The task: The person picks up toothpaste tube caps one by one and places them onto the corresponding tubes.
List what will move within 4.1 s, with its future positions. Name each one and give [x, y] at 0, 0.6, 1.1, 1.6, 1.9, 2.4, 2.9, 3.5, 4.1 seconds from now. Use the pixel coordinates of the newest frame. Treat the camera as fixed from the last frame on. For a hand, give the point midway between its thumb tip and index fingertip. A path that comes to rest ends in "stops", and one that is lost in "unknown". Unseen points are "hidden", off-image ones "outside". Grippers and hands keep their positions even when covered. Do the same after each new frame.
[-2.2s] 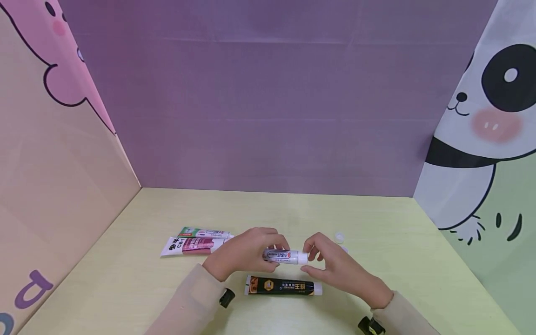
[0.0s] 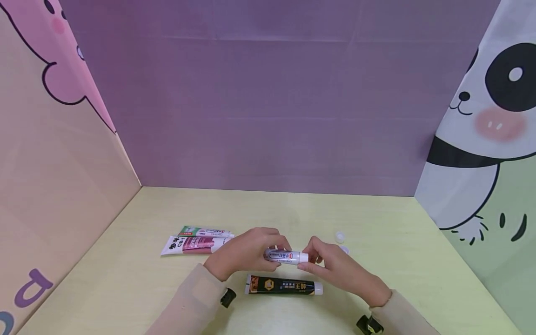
green and white toothpaste tube: [276, 256] [277, 255] [281, 253] [283, 255] [284, 256] [284, 263] [282, 268] stops
small white screw cap: [304, 258] [306, 255] [317, 255] [319, 257] [318, 258] [317, 265] [315, 271] stops
left hand: [275, 256] [271, 254] [258, 251] [258, 253] [258, 255] [260, 260] [260, 264] [260, 265] [255, 260]
right hand: [295, 261] [297, 258] [306, 258] [308, 258] [306, 260] [305, 265] [304, 271] [304, 270] [307, 267]

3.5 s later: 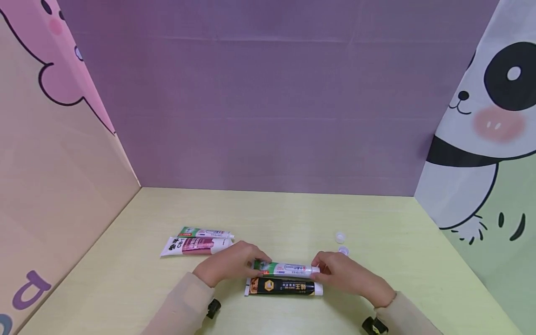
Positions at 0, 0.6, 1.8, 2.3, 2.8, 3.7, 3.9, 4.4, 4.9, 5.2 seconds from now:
pink and white toothpaste tube: [196, 246] [196, 246] [196, 246] [204, 243] [204, 244] [204, 248] [207, 248] [210, 247] [216, 247] [223, 245]
left hand: [260, 265] [255, 260] [216, 240] [206, 244] [206, 246] [206, 249] [209, 250] [214, 248] [220, 248] [226, 247]
right hand: [304, 271] [307, 267] [321, 251] [328, 248] [329, 247] [331, 249] [331, 250] [332, 251] [328, 249] [327, 249]

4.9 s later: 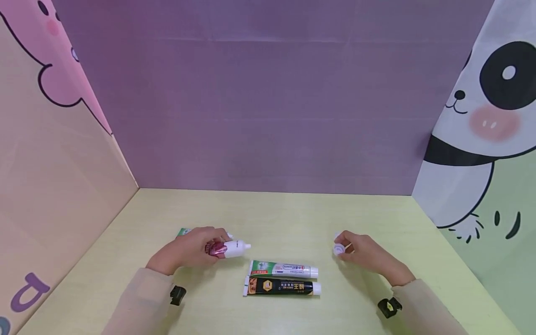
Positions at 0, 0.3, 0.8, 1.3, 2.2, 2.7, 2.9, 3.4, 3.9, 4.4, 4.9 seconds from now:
pink and white toothpaste tube: [215, 249] [223, 249] [234, 248] [245, 248] [261, 249] [264, 251] stops
wide white screw cap: [338, 249] [335, 250] [328, 249] [322, 248] [311, 252] [306, 251] [305, 252] stops
left hand: [219, 249] [224, 249] [235, 248] [245, 248] [261, 250] [265, 252] stops
right hand: [327, 249] [326, 249] [319, 248] [314, 249] [302, 252] [298, 251] [296, 252] [294, 252] [293, 251] [295, 248] [296, 242]

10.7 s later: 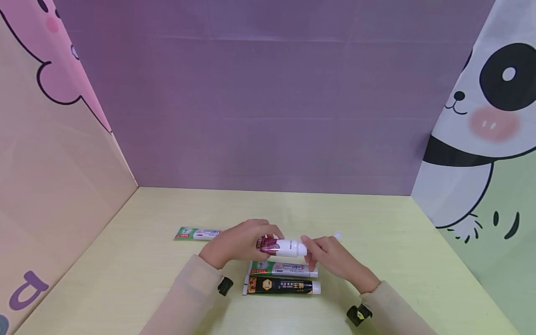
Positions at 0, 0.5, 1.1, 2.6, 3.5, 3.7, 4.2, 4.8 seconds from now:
wide white screw cap: [302, 249] [302, 246] [301, 248] [303, 246] [305, 248] [304, 248] [305, 248] [316, 243]
left hand: [269, 247] [268, 245] [267, 246] [269, 246] [271, 247] [270, 247] [271, 246] [259, 242]
right hand: [297, 249] [294, 238] [290, 248] [295, 246] [292, 248] [292, 249] [295, 249] [305, 244]

